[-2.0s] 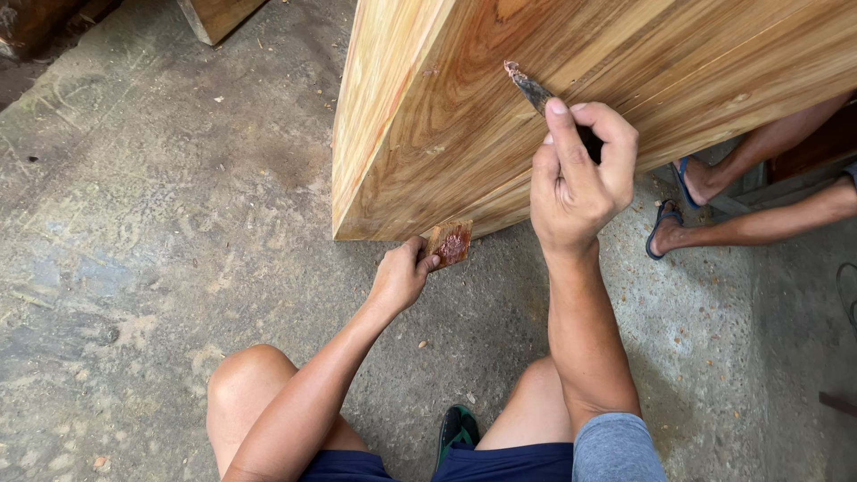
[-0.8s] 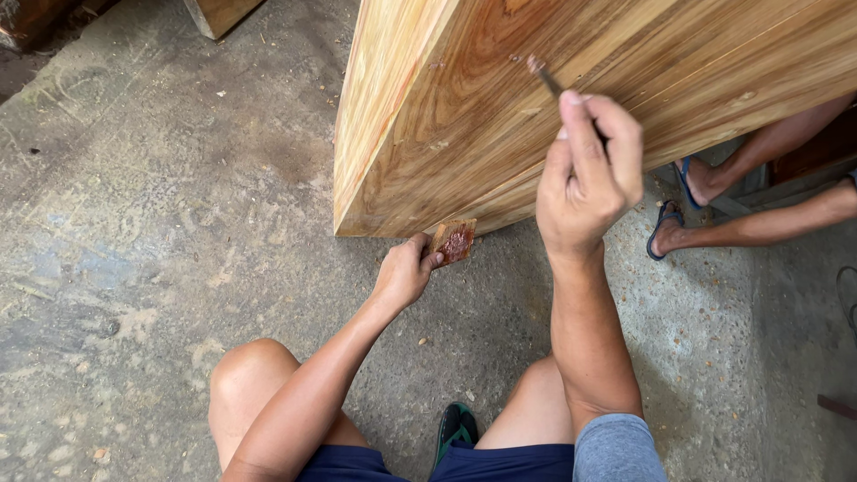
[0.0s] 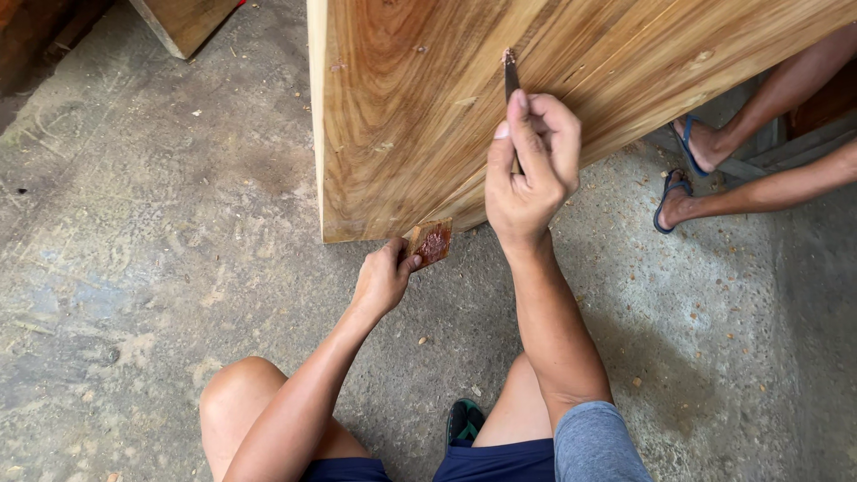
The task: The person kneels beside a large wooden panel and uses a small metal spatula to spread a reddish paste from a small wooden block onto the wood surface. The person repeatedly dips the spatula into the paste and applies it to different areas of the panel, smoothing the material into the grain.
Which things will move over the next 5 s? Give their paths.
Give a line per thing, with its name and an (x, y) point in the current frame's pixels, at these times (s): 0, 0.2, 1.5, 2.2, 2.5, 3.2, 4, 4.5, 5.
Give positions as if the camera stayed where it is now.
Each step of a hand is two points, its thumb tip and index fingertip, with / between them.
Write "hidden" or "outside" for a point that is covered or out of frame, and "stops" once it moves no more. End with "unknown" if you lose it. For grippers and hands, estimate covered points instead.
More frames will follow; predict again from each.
small metal spatula: (514, 102) (515, 101) (537, 94) (542, 97) (541, 107) (560, 92) (547, 90) (543, 100) (502, 189)
small wooden block with reddish paste: (427, 245) (426, 245) (420, 243) (412, 242) (408, 247) (407, 251) (408, 252) (409, 254) (422, 234)
left hand: (418, 257)/(406, 249) (418, 259)/(407, 250) (410, 257)/(399, 250) (403, 254)/(389, 250) (402, 258)/(389, 254) (397, 264)/(384, 258) (399, 266)/(385, 259) (399, 266)/(386, 262) (406, 256)/(398, 252)
right hand: (506, 125)/(514, 96) (497, 113)/(501, 92) (531, 113)/(534, 93) (541, 109)/(536, 96) (534, 118)/(536, 95) (569, 113)/(564, 85) (546, 100)/(543, 77) (536, 112)/(533, 83) (503, 189)/(506, 170)

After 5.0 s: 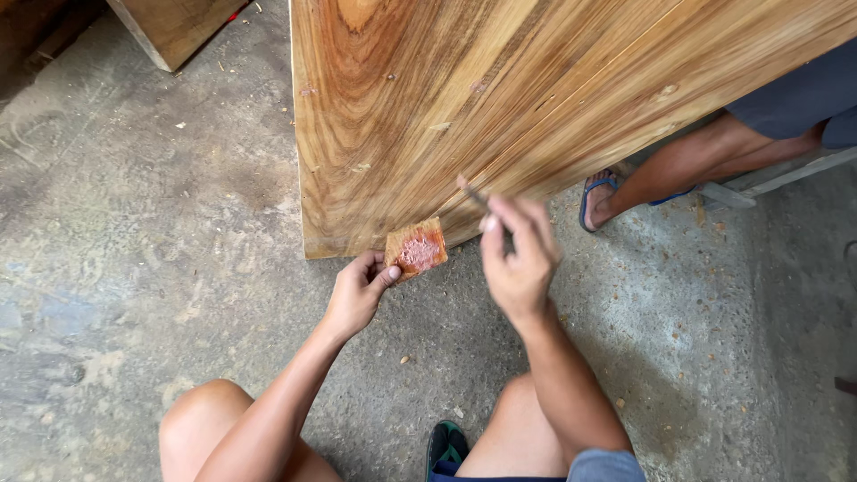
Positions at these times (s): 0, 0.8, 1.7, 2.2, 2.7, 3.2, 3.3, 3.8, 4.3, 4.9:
small metal spatula: (487, 209) (438, 256) (560, 145) (565, 123) (574, 128) (578, 121) (582, 129) (589, 121) (561, 130) (588, 131)
small wooden block with reddish paste: (415, 250) (397, 240) (423, 245) (421, 246) (421, 250) (421, 249) (419, 250) (418, 246) (420, 251) (426, 253)
right hand: (489, 209)/(490, 191) (448, 275)/(439, 253) (562, 162)/(569, 139) (550, 137)/(559, 118) (574, 145)/(580, 119) (572, 137)/(581, 115) (580, 144)/(586, 120) (584, 139)/(592, 117) (565, 146)/(569, 121) (586, 155)/(602, 128)

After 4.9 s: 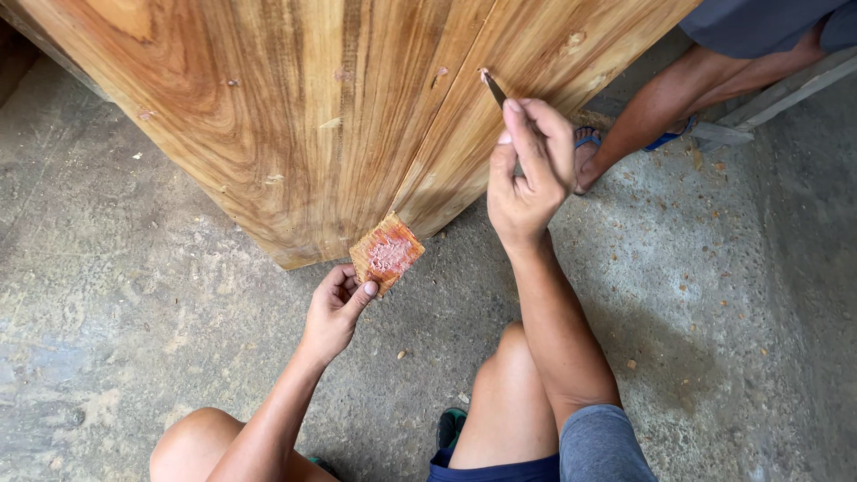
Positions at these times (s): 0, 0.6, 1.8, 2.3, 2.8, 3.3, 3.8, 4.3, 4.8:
small metal spatula: (505, 104) (519, 104) (523, 99) (517, 103) (511, 93) (582, 102) (485, 156) (411, 231) (391, 252)
small wooden block with reddish paste: (387, 254) (385, 252) (382, 253) (386, 254) (387, 253) (387, 251) (388, 247) (356, 238) (357, 236)
left hand: (372, 284)/(371, 271) (370, 284)/(368, 271) (369, 286)/(367, 273) (372, 285)/(370, 272) (372, 286)/(370, 273) (375, 281)/(373, 270) (374, 280)/(373, 269) (349, 275)/(348, 261) (352, 276)/(351, 260)
right hand: (511, 130)/(515, 100) (528, 129)/(523, 100) (522, 113)/(518, 93) (528, 122)/(521, 90) (530, 119)/(525, 88) (577, 124)/(591, 100) (491, 162)/(501, 139) (412, 242)/(390, 228) (400, 264)/(382, 252)

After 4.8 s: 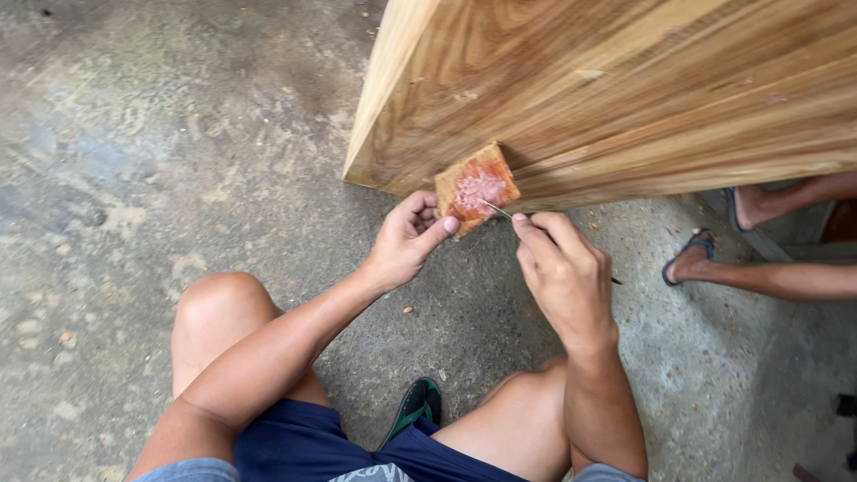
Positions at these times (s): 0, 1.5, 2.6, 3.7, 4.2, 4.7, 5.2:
small metal spatula: (524, 225) (403, 114) (429, 111) (428, 116) (429, 120) (438, 150) (491, 218)
small wooden block with reddish paste: (477, 189) (289, 48) (310, 61) (321, 75) (327, 79) (323, 85) (335, 95)
left hand: (454, 223)/(454, 207) (278, 84)/(290, 91) (295, 85)/(311, 90) (306, 92)/(323, 96) (309, 94)/(326, 96) (306, 91)/(321, 94) (328, 99)/(331, 97)
right hand: (523, 240)/(518, 220) (402, 130)/(399, 105) (444, 130)/(423, 106) (439, 133)/(421, 110) (436, 140)/(419, 116) (452, 162)/(441, 142) (494, 228)/(496, 214)

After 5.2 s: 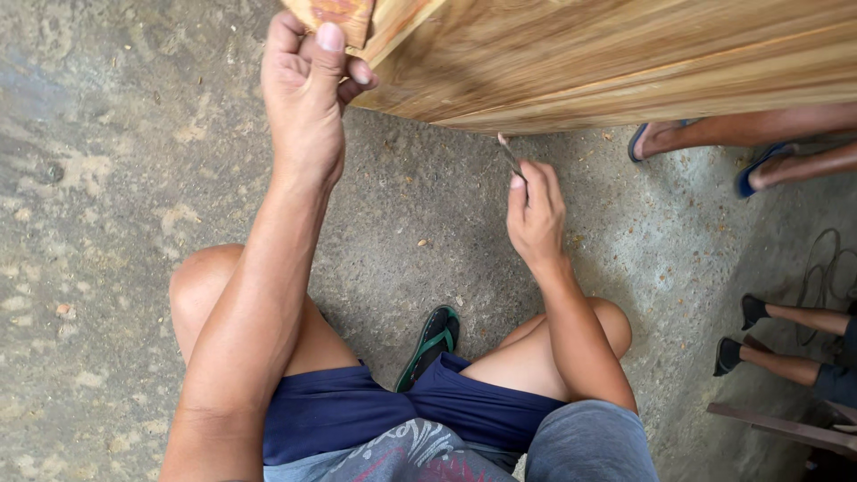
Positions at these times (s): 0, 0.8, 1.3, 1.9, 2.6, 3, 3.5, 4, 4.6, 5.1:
small metal spatula: (516, 166) (582, 188) (618, 174) (604, 165) (659, 173) (681, 207) (681, 173) (694, 167) (702, 173) (704, 168)
small wooden block with reddish paste: (335, 15) (418, 149) (479, 188) (641, 157) (575, 161) (543, 177) (549, 179) (535, 189) (539, 188) (541, 199)
left hand: (328, 24)/(327, 16) (413, 174)/(395, 146) (457, 209)/(449, 193) (593, 200)/(590, 169) (554, 195)/(527, 185) (518, 183)/(515, 168) (511, 187)/(517, 174) (503, 194)/(509, 180) (507, 193)/(512, 179) (511, 199)/(519, 186)
right hand: (518, 178)/(521, 161) (566, 183)/(578, 169) (609, 175)/(603, 166) (609, 163)/(592, 153) (649, 184)/(660, 171) (677, 196)/(690, 189) (672, 179)/(691, 172) (682, 162)/(699, 162) (695, 173)/(709, 177) (695, 170)/(710, 170)

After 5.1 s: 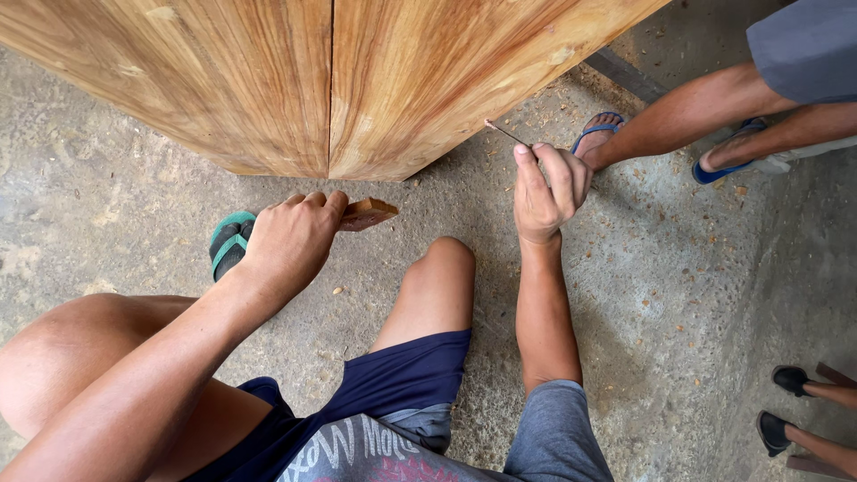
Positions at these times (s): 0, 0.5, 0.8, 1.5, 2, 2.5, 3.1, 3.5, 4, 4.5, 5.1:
small metal spatula: (522, 143) (523, 142) (525, 140) (537, 147) (524, 150) (528, 147) (523, 145) (539, 140) (524, 149) (520, 154) (473, 207)
right hand: (523, 148)/(521, 144) (527, 144)/(523, 141) (522, 145)/(524, 134) (536, 152)/(538, 144) (518, 153)/(521, 144) (522, 155)/(522, 140) (522, 149)/(518, 144) (539, 142)/(534, 135) (521, 152)/(516, 140) (524, 167)/(513, 144) (475, 208)/(474, 194)

